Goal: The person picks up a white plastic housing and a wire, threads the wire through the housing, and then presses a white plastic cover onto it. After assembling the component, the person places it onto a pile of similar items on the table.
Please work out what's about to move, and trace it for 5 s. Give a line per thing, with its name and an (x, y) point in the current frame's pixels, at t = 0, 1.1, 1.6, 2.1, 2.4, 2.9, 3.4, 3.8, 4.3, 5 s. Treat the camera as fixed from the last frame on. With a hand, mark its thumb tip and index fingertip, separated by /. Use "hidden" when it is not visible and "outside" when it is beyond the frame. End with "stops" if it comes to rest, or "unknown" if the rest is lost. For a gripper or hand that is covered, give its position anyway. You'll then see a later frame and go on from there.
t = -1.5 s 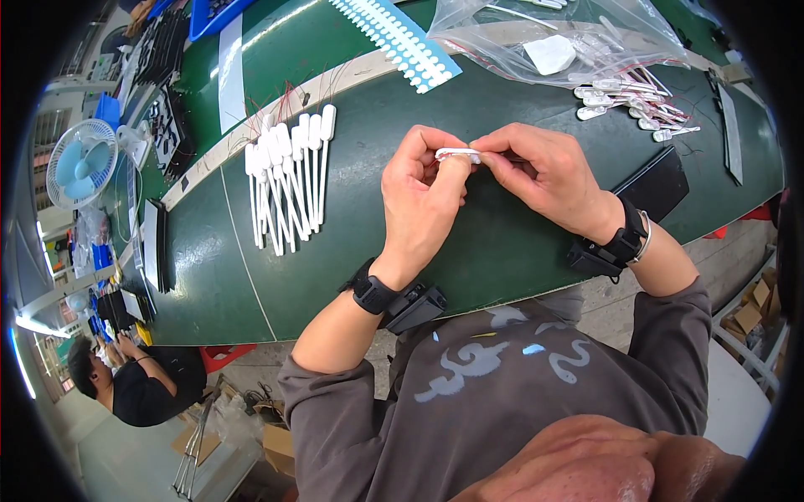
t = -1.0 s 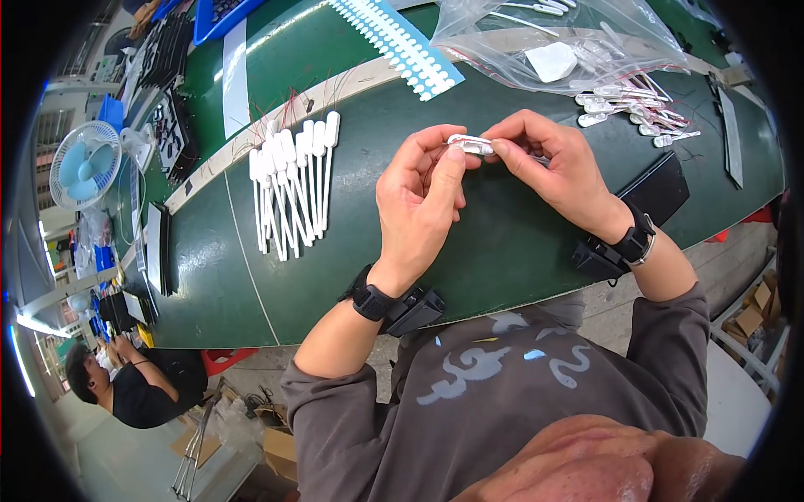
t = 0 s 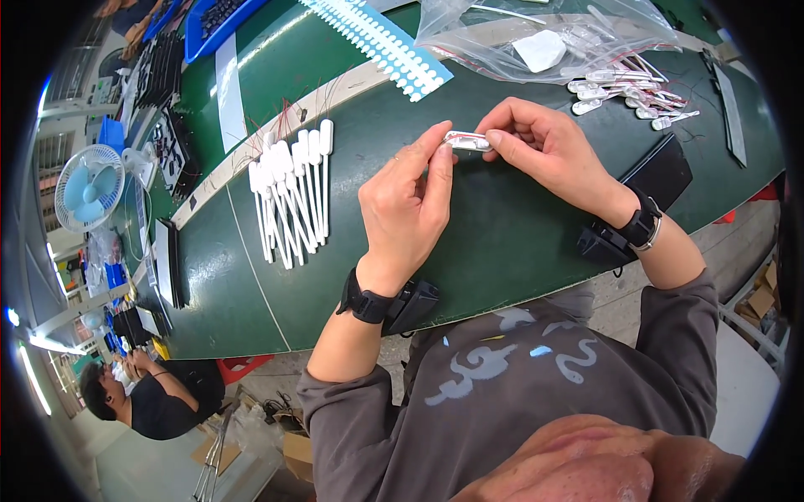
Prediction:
white plastic housing with stem and red and black wires: (472, 142) (476, 148) (478, 150) (481, 156) (481, 159) (490, 167) (492, 163) (496, 183) (491, 174) (489, 160)
left hand: (444, 153)/(447, 128) (463, 165)/(463, 144) (456, 163)/(461, 152) (453, 166)/(466, 160) (460, 168)/(465, 159) (457, 170)/(469, 162) (481, 177)/(477, 166) (492, 194)/(487, 191) (474, 169)/(476, 175) (470, 171)/(468, 156)
right hand: (491, 139)/(484, 140) (484, 151)/(488, 152) (483, 147)/(488, 153) (485, 159)/(496, 160) (491, 162)/(500, 162) (491, 166)/(499, 169) (500, 165)/(511, 163) (506, 189)/(515, 183) (503, 171)/(498, 171) (499, 161)/(502, 156)

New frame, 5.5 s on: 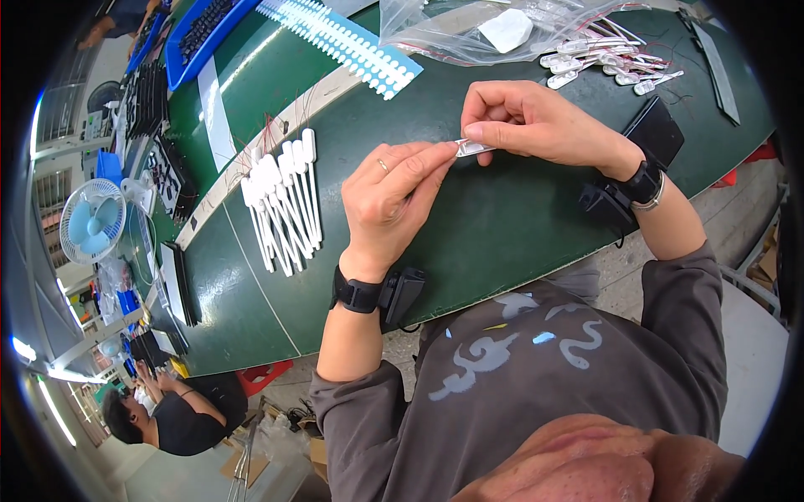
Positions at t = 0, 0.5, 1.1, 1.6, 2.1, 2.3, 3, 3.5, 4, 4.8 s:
white plastic housing with stem and red and black wires: (472, 147) (463, 144) (461, 147) (463, 149) (467, 149) (467, 150) (462, 152) (465, 157) (466, 157) (454, 135)
left hand: (439, 160)/(446, 146) (446, 159)/(445, 136) (445, 149)/(456, 142) (452, 154)/(459, 147) (452, 160)/(461, 150) (452, 160)/(459, 153) (453, 162)/(450, 158) (453, 161)/(449, 161) (450, 161)/(452, 162) (421, 140)/(428, 148)

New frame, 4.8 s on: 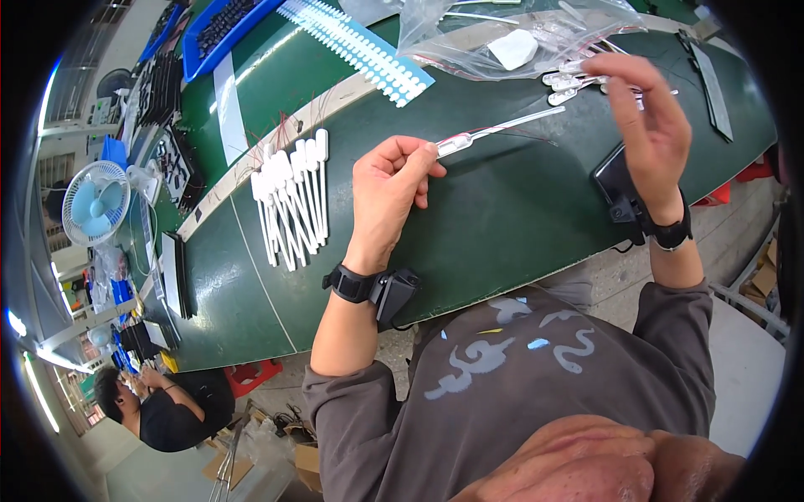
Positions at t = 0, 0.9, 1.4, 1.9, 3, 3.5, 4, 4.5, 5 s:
white plastic housing with stem and red and black wires: (460, 142) (476, 161) (480, 166) (473, 162) (452, 143) (450, 146) (456, 147) (455, 125) (444, 140)
left hand: (429, 144)/(434, 153) (455, 159)/(456, 165) (465, 170)/(460, 173) (461, 166)/(457, 168) (434, 140)/(440, 136) (438, 143)/(440, 136) (429, 140)/(430, 129) (461, 151)/(467, 141) (446, 140)/(453, 131)
right hand: (601, 86)/(587, 58) (506, 166)/(494, 152) (491, 165)/(482, 170) (485, 168)/(473, 166) (476, 154)/(449, 125) (474, 156)/(449, 128) (477, 153)/(452, 131) (484, 138)/(458, 104) (482, 153)/(446, 119)

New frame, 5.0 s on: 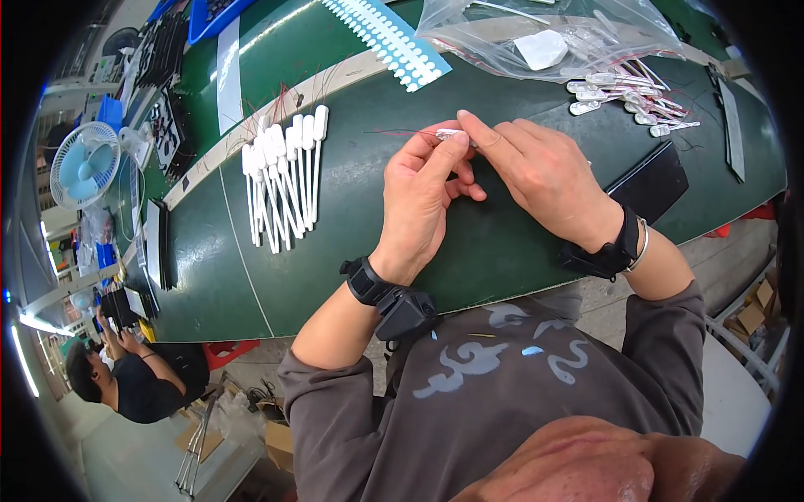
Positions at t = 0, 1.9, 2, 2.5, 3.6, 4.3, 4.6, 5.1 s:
white plastic housing with stem and red and black wires: (456, 136) (465, 149) (466, 146) (467, 145) (470, 149) (471, 153) (473, 153) (467, 151)
left hand: (459, 136)/(467, 126) (449, 145)/(461, 148) (453, 143)/(466, 146) (451, 142)/(467, 143) (445, 143)/(464, 144) (460, 152)/(474, 149) (453, 150)/(469, 150) (448, 144)/(464, 144)
right hand: (494, 155)/(463, 113) (491, 164)/(467, 128) (492, 162)/(467, 126) (493, 162)/(470, 124) (490, 162)/(469, 128) (487, 149)/(479, 148) stops

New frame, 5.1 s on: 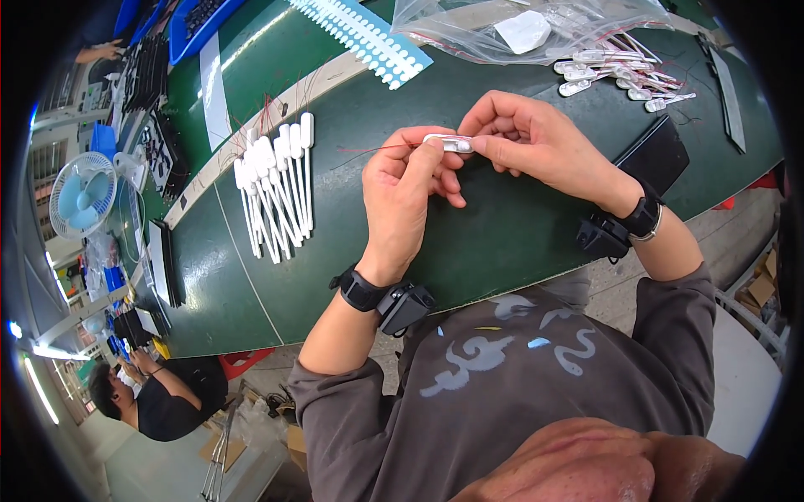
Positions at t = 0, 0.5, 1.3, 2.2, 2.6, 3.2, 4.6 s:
left hand: (434, 140)/(451, 138) (438, 139)/(452, 134) (448, 141)/(455, 141) (444, 140)/(449, 139) (431, 134)/(441, 135) (445, 143)/(448, 138) (446, 150)/(447, 144)

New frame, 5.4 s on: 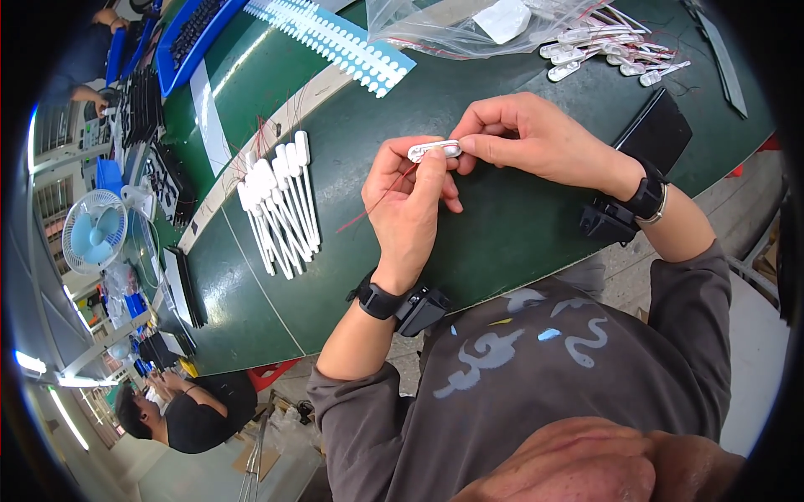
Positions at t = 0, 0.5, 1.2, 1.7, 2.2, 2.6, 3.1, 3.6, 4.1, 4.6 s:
white plastic housing with stem and red and black wires: (443, 149) (443, 147) (442, 151) (442, 155) (446, 145) (448, 136) (448, 133) (459, 156) (458, 165) (466, 166)
left hand: (435, 152)/(436, 144) (431, 147)/(439, 143) (448, 153)/(442, 143) (449, 153)/(444, 148) (446, 143)/(441, 126) (404, 135)/(415, 125) (408, 137)/(411, 128) (422, 143)/(420, 134) (436, 149)/(429, 139) (437, 154)/(432, 141)
right hand: (467, 145)/(464, 155) (472, 147)/(466, 145) (474, 149)/(469, 139) (472, 153)/(470, 151) (470, 143)/(467, 149) (473, 133)/(470, 139) (475, 132)/(472, 139) (467, 145)/(463, 144) (461, 162)/(464, 154) (460, 153)/(465, 157)

